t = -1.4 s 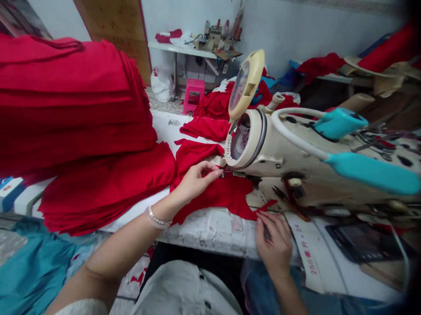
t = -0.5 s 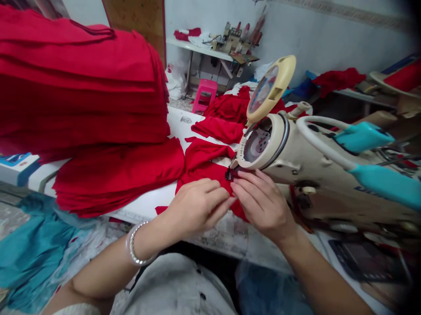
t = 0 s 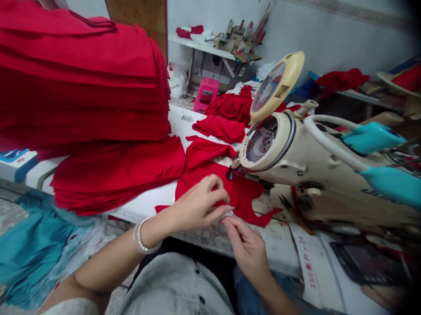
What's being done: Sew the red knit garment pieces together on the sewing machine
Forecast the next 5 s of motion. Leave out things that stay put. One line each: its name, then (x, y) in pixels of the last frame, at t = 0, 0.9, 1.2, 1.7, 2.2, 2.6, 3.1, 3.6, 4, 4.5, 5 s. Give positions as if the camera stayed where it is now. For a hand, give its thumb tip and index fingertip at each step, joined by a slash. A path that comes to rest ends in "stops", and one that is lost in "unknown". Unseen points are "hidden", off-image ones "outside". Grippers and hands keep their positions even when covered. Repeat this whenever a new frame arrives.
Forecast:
left hand: (231, 200)/(226, 202) (256, 131)/(260, 132) (204, 112)/(216, 114) (223, 181)/(217, 188) (214, 181)/(215, 186) (192, 148)/(187, 160) (249, 179)/(253, 182) unknown
right hand: (226, 222)/(220, 226) (220, 218)/(215, 216) (221, 219)/(215, 214) (216, 223)/(210, 220) (198, 226)/(189, 224) (195, 226)/(190, 222) (229, 225)/(226, 220) (230, 223)/(227, 218) (229, 222)/(227, 218) (242, 205)/(238, 198) (225, 163)/(221, 173)

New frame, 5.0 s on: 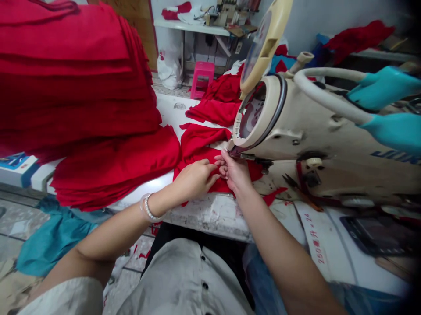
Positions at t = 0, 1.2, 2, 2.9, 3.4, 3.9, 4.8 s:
thread snips with orange handle: (303, 192) (303, 192) (303, 192) (303, 192) (299, 185) (297, 186) (293, 187)
left hand: (217, 177)/(217, 172) (215, 200)/(205, 198) (226, 154)/(223, 153) (220, 183)/(230, 181) (227, 193)/(228, 197) (237, 193)/(231, 195) (238, 189)/(234, 190)
right hand: (219, 146)/(217, 158) (228, 168)/(229, 172) (233, 162)/(230, 163) (221, 199)/(218, 209) (300, 202)/(291, 192) unknown

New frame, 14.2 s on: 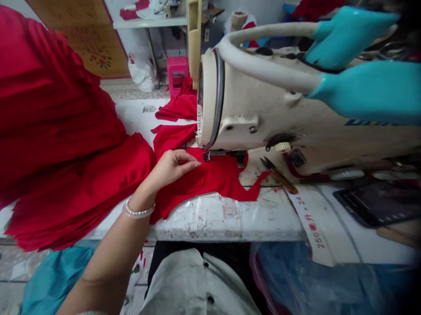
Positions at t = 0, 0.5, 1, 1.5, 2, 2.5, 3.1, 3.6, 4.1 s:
red knit garment piece: (204, 179) (204, 179) (204, 179) (204, 179) (204, 177) (204, 178) (204, 174) (203, 171) (203, 171)
left hand: (200, 164)/(199, 166) (213, 177)/(215, 171) (208, 175)/(212, 178) (215, 190)/(222, 190) (196, 172)/(208, 165) (201, 178)/(206, 173) (198, 174)/(203, 170) (199, 170)/(204, 166) (198, 169)/(204, 165)

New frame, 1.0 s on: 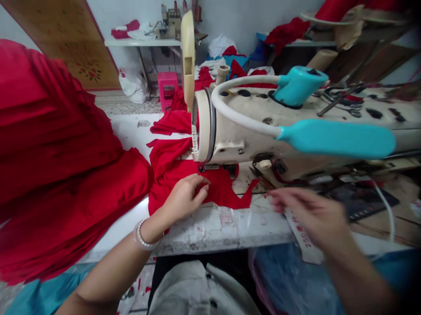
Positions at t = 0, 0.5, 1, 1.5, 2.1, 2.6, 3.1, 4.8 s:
red knit garment piece: (207, 186) (207, 186) (202, 188) (201, 189) (202, 186) (201, 184) (201, 184) (173, 183)
thread snips with orange handle: (264, 180) (264, 180) (264, 180) (264, 180) (264, 180) (264, 180) (264, 180) (273, 182)
left hand: (205, 186)/(209, 188) (212, 201)/(219, 200) (193, 184)/(203, 176) (198, 190)/(202, 184) (195, 185)/(199, 181) (196, 182)/(200, 177) (194, 181)/(199, 176) (183, 148)/(175, 150)

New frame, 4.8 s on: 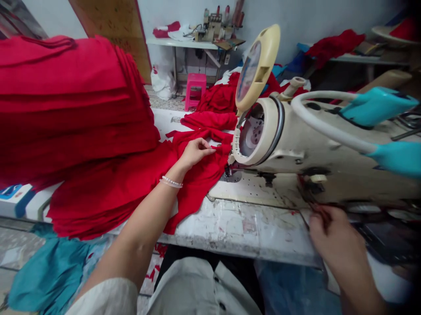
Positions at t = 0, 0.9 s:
thread snips with orange handle: (309, 199) (205, 186)
left hand: (215, 148)/(207, 148) (211, 147)/(219, 137)
right hand: (311, 212)/(308, 205) (208, 190)/(206, 176)

